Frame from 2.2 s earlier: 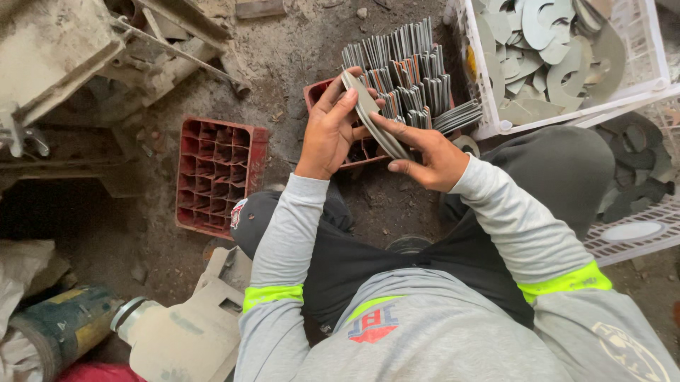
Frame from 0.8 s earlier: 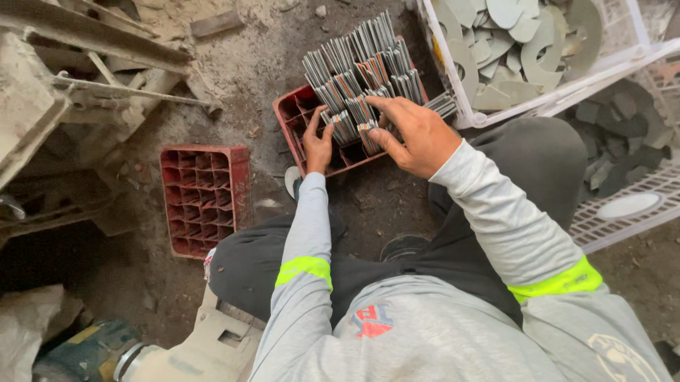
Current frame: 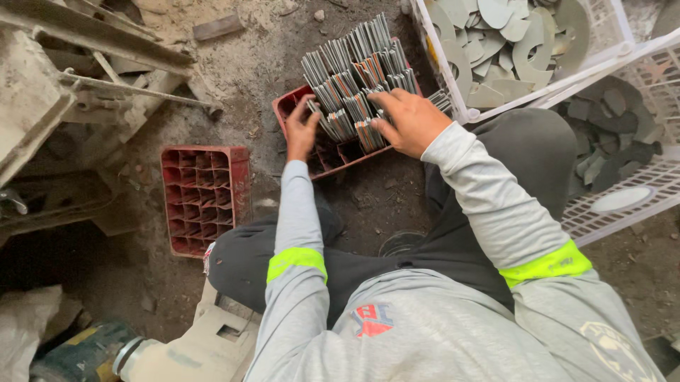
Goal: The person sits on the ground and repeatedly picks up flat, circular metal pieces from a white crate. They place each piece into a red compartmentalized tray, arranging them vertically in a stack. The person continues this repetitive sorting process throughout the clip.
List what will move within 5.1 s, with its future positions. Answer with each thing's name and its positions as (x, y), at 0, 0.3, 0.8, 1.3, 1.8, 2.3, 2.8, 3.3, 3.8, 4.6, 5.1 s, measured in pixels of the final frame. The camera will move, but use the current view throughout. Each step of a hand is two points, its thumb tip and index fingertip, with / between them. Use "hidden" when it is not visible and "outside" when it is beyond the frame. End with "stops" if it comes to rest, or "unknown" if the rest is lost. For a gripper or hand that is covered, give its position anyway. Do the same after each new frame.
stack of curved gray metal plates: (323, 120) (329, 131) (341, 139) (345, 137) (350, 140) (349, 138) (350, 135) (346, 138) (357, 138) (361, 134) (367, 128)
left hand: (321, 112)/(315, 92) (323, 124)/(318, 105) (332, 130)/(329, 113) (338, 136)/(330, 116) (346, 140)/(339, 123) (340, 131)/(340, 113) (347, 133)/(342, 116) (356, 137)/(342, 123) (356, 139)/(347, 119) (349, 136)/(349, 128) (337, 125)/(335, 111)
right hand: (373, 125)/(371, 96) (374, 125)/(373, 97) (376, 133)/(375, 107) (375, 135)/(372, 108) (375, 143)/(372, 115) (376, 145)/(374, 120) (374, 146)/(369, 121) (374, 148)/(369, 124) (377, 146)/(375, 119) (369, 150)/(369, 127) (623, 94)/(621, 86)

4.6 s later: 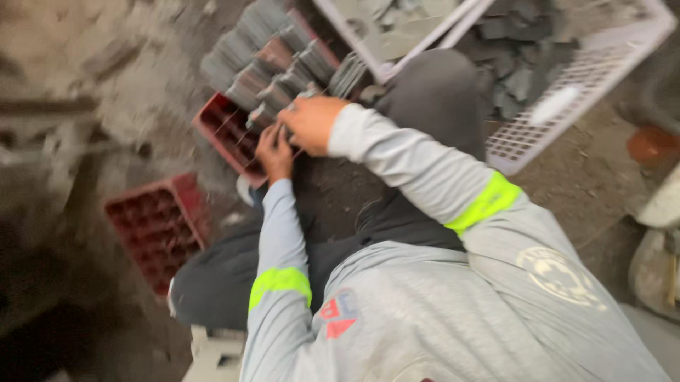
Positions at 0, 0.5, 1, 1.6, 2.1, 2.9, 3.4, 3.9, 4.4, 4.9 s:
bunch of light gray crescent plates: hidden hidden outside outside (373, 39) (289, 121) (274, 155) (275, 163) (259, 151) (275, 164)
dark gray crescent plate: hidden hidden hidden hidden hidden hidden hidden hidden (467, 69) (560, 26)
left hand: (281, 129)/(278, 121) (263, 124)/(257, 110) (222, 169)/(214, 153) (248, 161)/(238, 142) (303, 126)/(300, 95) (254, 124)/(271, 97) (244, 131)/(250, 96) (228, 135)/(235, 107) (211, 133)/(214, 119) (247, 136)/(249, 132)
right hand: (297, 142)/(288, 120) (512, 9)/(507, 2) outside (390, 0)/outside (424, 64)/(391, 74) (323, 141)/(305, 107) (314, 176)/(282, 153) (341, 157)/(324, 126) (437, 76)/(477, 69) (554, 28)/(565, 20)

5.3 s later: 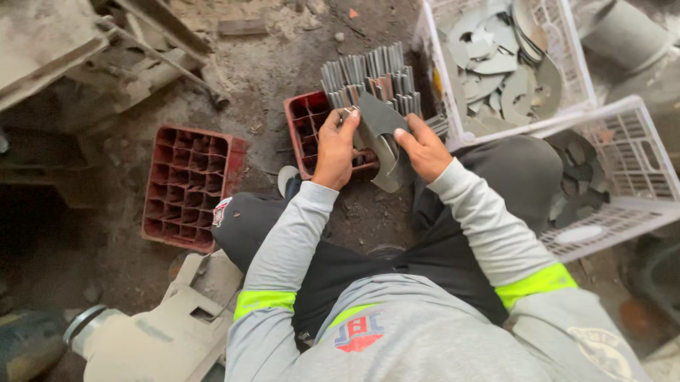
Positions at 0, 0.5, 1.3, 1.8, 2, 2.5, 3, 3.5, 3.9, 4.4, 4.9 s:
bunch of light gray crescent plates: (380, 151) (364, 142) (356, 123) (345, 131) (347, 144) (356, 148) (354, 145) (359, 150) (359, 150) (359, 150) hidden
dark gray crescent plate: (384, 119) (363, 121) (360, 121) (348, 131) (350, 143) (359, 148) (356, 144) (361, 149) (361, 149) (361, 149) hidden
light gray crescent plate: hidden hidden hidden hidden hidden hidden hidden hidden (491, 81) (487, 85) (514, 80)
left hand: (353, 114)/(358, 114) (336, 119)/(344, 112) (339, 107)/(346, 87) (341, 119)/(336, 98) (347, 138)/(344, 118) (358, 152)/(356, 132) (356, 146)/(351, 131) (301, 91)/(293, 85) (309, 134)/(307, 111) (324, 128)/(322, 105) (412, 79)/(419, 67)
right hand: (399, 130)/(397, 124) (379, 140)/(371, 123) (370, 156)/(360, 121) (386, 130)/(396, 90) (400, 118)/(415, 85) (390, 125)/(396, 94) (367, 156)/(362, 139) (514, 95)/(525, 98) (464, 94)/(473, 84) (451, 99)/(466, 86) (509, 101)/(518, 94)

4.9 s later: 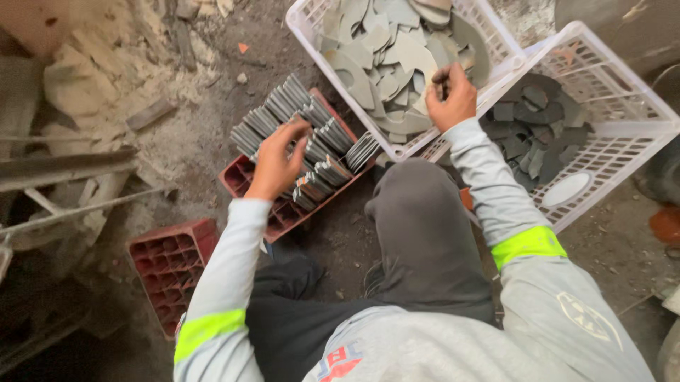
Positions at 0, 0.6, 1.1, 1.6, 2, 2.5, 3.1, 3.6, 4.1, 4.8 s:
light gray crescent plate: (425, 66) (412, 85) (406, 69) (402, 63) (266, 218) (291, 205) (315, 168) (274, 228) (267, 239) (267, 235)
light gray crescent plate: hidden outside (364, 31) (260, 182) (262, 220) (290, 203) (282, 202) (273, 229) (267, 239) (267, 235)
left hand: (306, 139)/(307, 124) outside (361, 51)/(369, 40) (263, 204)/(275, 180) (276, 232)/(277, 196) (247, 211)/(256, 199) (243, 211)/(257, 193) (240, 213)/(247, 183) (231, 215)/(242, 192) (241, 223)/(243, 195)
right hand: (430, 90)/(436, 79) (419, 100)/(431, 90) (427, 92)/(436, 81) (439, 75)/(421, 77) (299, 256)/(264, 240) (321, 218)/(306, 209) (340, 183)/(333, 179) (299, 251)/(272, 235) (299, 267)/(268, 252) (306, 257)/(275, 239)

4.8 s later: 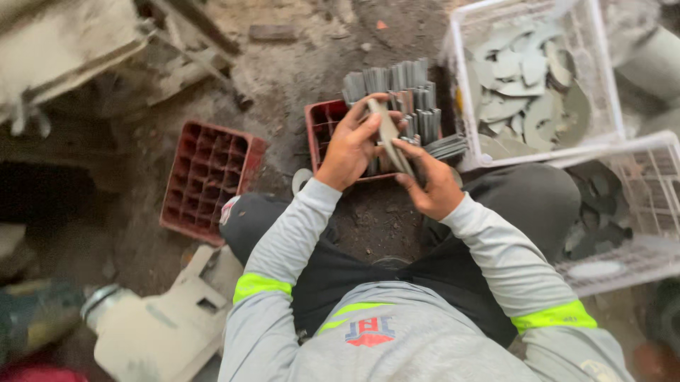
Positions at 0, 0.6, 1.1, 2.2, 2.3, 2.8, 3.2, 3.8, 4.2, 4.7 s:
light gray crescent plate: (389, 136) (397, 130) (402, 134) (387, 140) (389, 137) (370, 130) (346, 128) (342, 128) (347, 135) (348, 143)
light gray crescent plate: (386, 138) (395, 131) (401, 135) (385, 141) (387, 138) (368, 130) (343, 129) (341, 128) (346, 135) (347, 143)
dark gray crescent plate: hidden hidden hidden hidden hidden hidden hidden hidden (598, 199) (570, 190)
left hand: (375, 114)/(384, 97) outside (74, 207)/outside (369, 112)/(379, 97) (371, 115)/(383, 101) (345, 106)/(352, 85) (320, 105)/(322, 83) (324, 103)/(328, 87) (332, 110)/(336, 98) (339, 121)/(341, 109)
right hand: (401, 176)/(398, 140) (404, 163)/(403, 133) (406, 164)/(406, 135) (399, 175)/(403, 154) (400, 175)/(403, 153) (418, 155)/(423, 131) (454, 131)/(456, 119) (566, 225)/(570, 224) (572, 189)/(584, 190) (539, 194)/(575, 196)

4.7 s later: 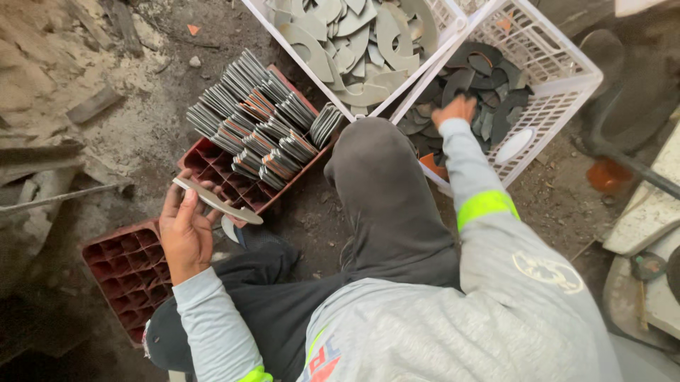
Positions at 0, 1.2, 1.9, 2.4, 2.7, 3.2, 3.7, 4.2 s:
light gray crescent plate: (218, 202) (236, 211) (232, 201) (223, 205) (217, 197) (244, 184) (265, 180) (268, 180)
light gray crescent plate: (217, 203) (235, 215) (231, 203) (222, 207) (216, 199) (243, 186) (263, 182) (267, 182)
dark gray crescent plate: (459, 86) (239, 181) (230, 201) (221, 207) (215, 199) (245, 184) (266, 180) (269, 179)
left hand: (189, 193)/(187, 175) (192, 199)/(201, 184) (195, 190)/(201, 167) (184, 192)/(191, 168) (185, 188)/(180, 160) (240, 177)/(225, 163) (263, 175)/(247, 162) (269, 183)/(253, 168)
right hand: (436, 106)/(466, 89) (270, 180)/(261, 175) (245, 215)/(220, 190) (255, 233)/(215, 205) (257, 223)/(209, 197) (257, 187)/(233, 151) (261, 189)/(239, 155) (263, 190)/(241, 159)

